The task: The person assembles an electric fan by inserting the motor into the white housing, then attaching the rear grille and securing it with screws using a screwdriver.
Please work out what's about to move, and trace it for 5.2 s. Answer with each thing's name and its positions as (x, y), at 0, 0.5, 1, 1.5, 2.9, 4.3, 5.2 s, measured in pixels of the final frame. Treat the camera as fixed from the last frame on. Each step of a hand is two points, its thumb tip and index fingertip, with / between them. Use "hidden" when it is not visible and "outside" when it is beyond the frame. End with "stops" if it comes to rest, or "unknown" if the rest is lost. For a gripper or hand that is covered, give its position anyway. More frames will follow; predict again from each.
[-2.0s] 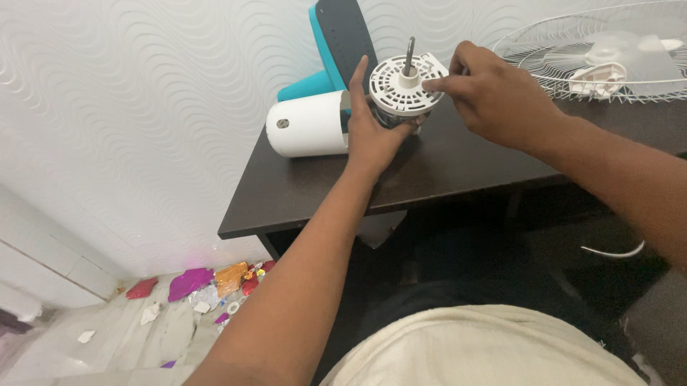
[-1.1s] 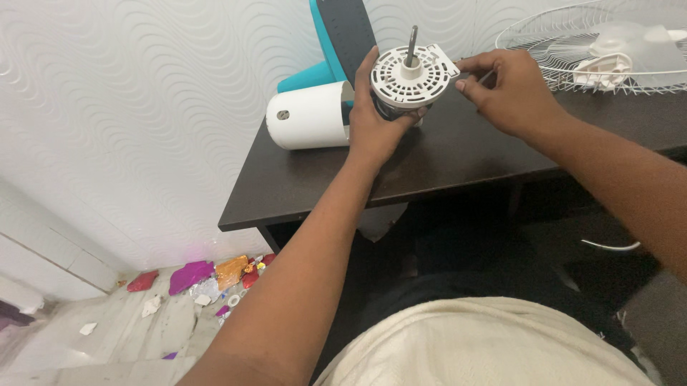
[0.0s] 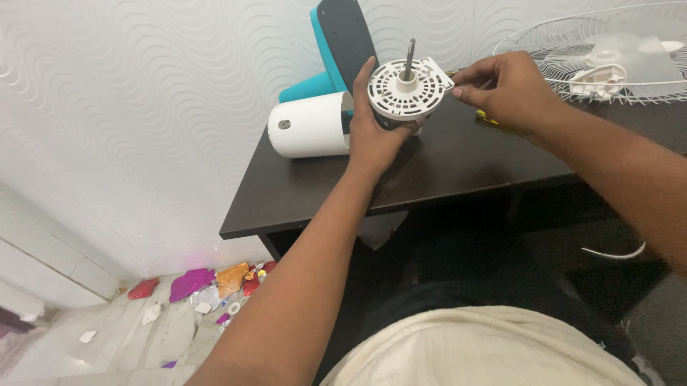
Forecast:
small metal screw: (452, 87) (422, 86) (416, 95) hidden hidden hidden (416, 98)
right hand: (457, 93)/(456, 83) (430, 88)/(430, 74) (423, 95)/(424, 83) (422, 95)/(421, 85) (423, 90)/(422, 80) (419, 93)/(417, 85) (498, 120)/(497, 107)

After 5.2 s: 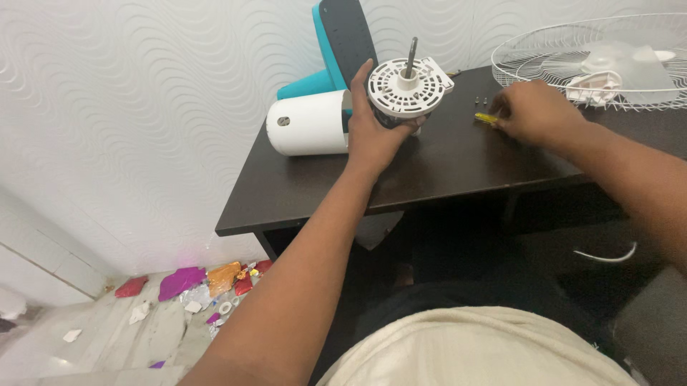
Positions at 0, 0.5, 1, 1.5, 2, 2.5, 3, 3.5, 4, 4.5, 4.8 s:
yellow screwdriver: (489, 119) (456, 25) (426, 39) (427, 39) (423, 43) (433, 48) (427, 51) (430, 51) (432, 56) (441, 47) (432, 68)
right hand: (494, 123)/(493, 110) (478, 27)/(480, 10) (435, 39)/(446, 14) (433, 43)/(441, 15) (436, 32)/(437, 14) (453, 23)/outside (430, 41)/(445, 25) (438, 42)/(444, 22) (426, 49)/(446, 31) (436, 63)/(448, 30) (437, 62)/(455, 35)

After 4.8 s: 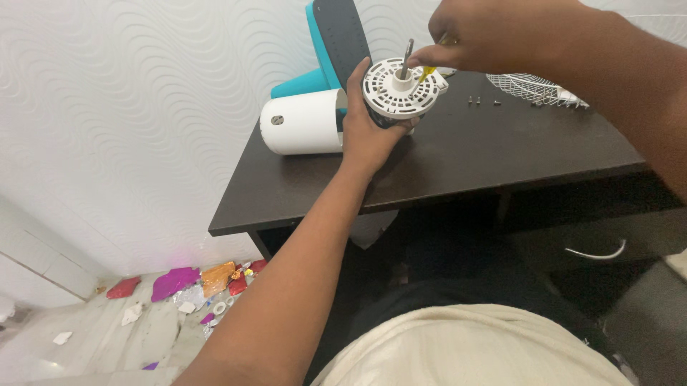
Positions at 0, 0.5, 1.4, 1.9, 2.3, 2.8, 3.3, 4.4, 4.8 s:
yellow screwdriver: (429, 69) (432, 64) (431, 66) (431, 69) (434, 49) (435, 63) (445, 64) (440, 55) (438, 66)
left hand: (417, 121)/(367, 62) (418, 122)/(366, 62) (419, 122)/(365, 62) (418, 122)/(366, 61) (417, 123)/(365, 62) (418, 124)/(369, 72) (418, 124)/(386, 88) (420, 123)/(390, 91) (420, 125)/(392, 91)
right hand: (434, 63)/(452, 36) (433, 62)/(456, 38) (433, 59)/(455, 41) (432, 68)/(458, 45) (433, 73)/(450, 48) (437, 74)/(446, 51) (456, 79)/(452, 53) (439, 75)/(441, 53) (433, 74)/(452, 53)

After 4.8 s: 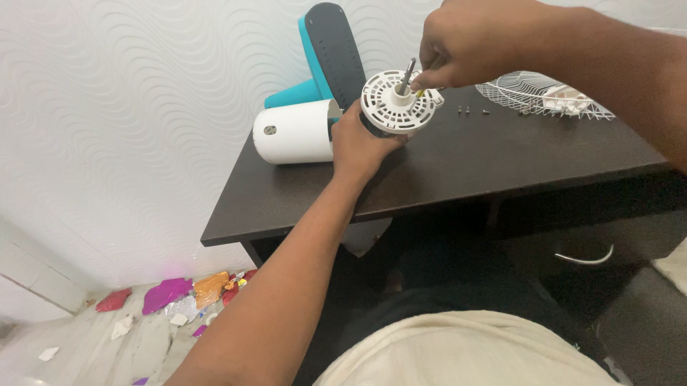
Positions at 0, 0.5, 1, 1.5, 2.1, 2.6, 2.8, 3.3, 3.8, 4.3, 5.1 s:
yellow screwdriver: (427, 78) (428, 67) (431, 73) (426, 90) (428, 71) (424, 72) (423, 75) (429, 71) (458, 99) (500, 141) (505, 116)
right hand: (423, 86)/(441, 66) (434, 79)/(427, 63) (447, 76)/(436, 70) (427, 89)/(444, 71) (439, 81)/(425, 70) (439, 79)/(425, 72) (439, 77)/(425, 72) (436, 82)/(430, 77) (453, 113)/(462, 101) (502, 149)/(508, 135) (475, 108)/(467, 106)

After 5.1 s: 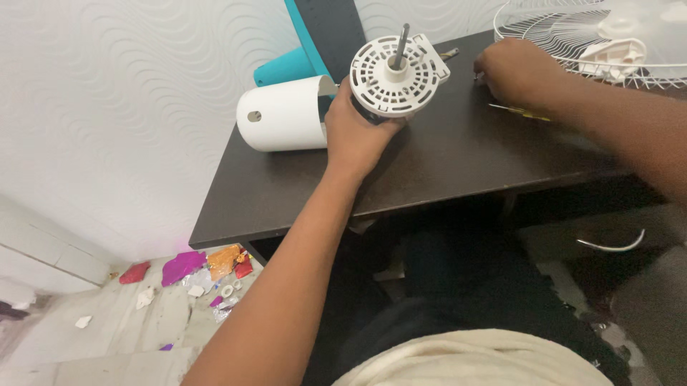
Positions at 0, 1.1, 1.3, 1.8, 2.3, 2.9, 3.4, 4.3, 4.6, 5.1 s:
fan motor with round white vented cover: (393, 80) (406, 69) (396, 53) (396, 34) (396, 40) (389, 33) (386, 33) (399, 32) stops
left hand: (409, 115)/(373, 74) (416, 91)/(388, 52) (410, 76)/(377, 42) (405, 57)/(379, 22) (403, 61)/(377, 20) (402, 57)/(364, 11) (403, 53)/(361, 4) (405, 53)/outside (408, 58)/outside (409, 58)/outside
right hand: (490, 74)/(481, 72) (474, 102)/(473, 89) (453, 84)/(451, 71) (444, 67)/(441, 55) (443, 74)/(444, 61) outside outside (414, 2)/outside outside (408, 11)/outside

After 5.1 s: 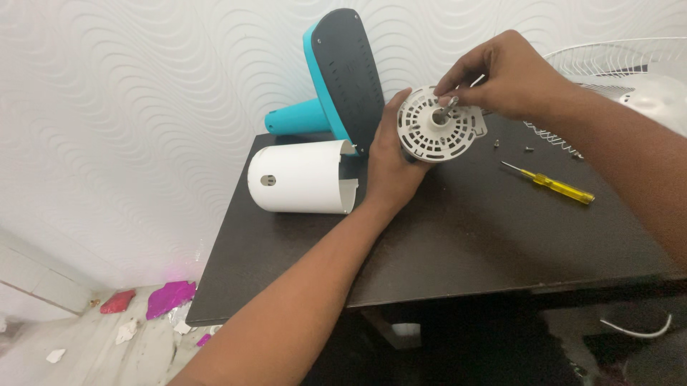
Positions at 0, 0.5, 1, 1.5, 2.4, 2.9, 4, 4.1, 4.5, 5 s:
fan motor with round white vented cover: (436, 125) (438, 126) (437, 125) (435, 124) (433, 124) (434, 124) (424, 125) (427, 126) (464, 148) (460, 149)
yellow screwdriver: (553, 184) (553, 184) (553, 184) (553, 184) (553, 184) (553, 184) (553, 184) (551, 182) (556, 146) (580, 159)
left hand: (446, 151)/(409, 89) (446, 151)/(410, 88) (445, 150)/(408, 88) (445, 150)/(407, 88) (443, 147)/(404, 90) (441, 146)/(402, 89) (412, 150)/(398, 93) (412, 151)/(400, 91) (429, 168)/(441, 112) (430, 174)/(434, 121)
right hand: (447, 104)/(443, 91) (446, 105)/(439, 96) (450, 108)/(442, 95) (448, 103)/(441, 90) (439, 102)/(438, 89) (442, 105)/(433, 95) (528, 177)/(537, 163) (533, 180)/(539, 173) (526, 138)/(522, 133) (513, 149)/(514, 142)

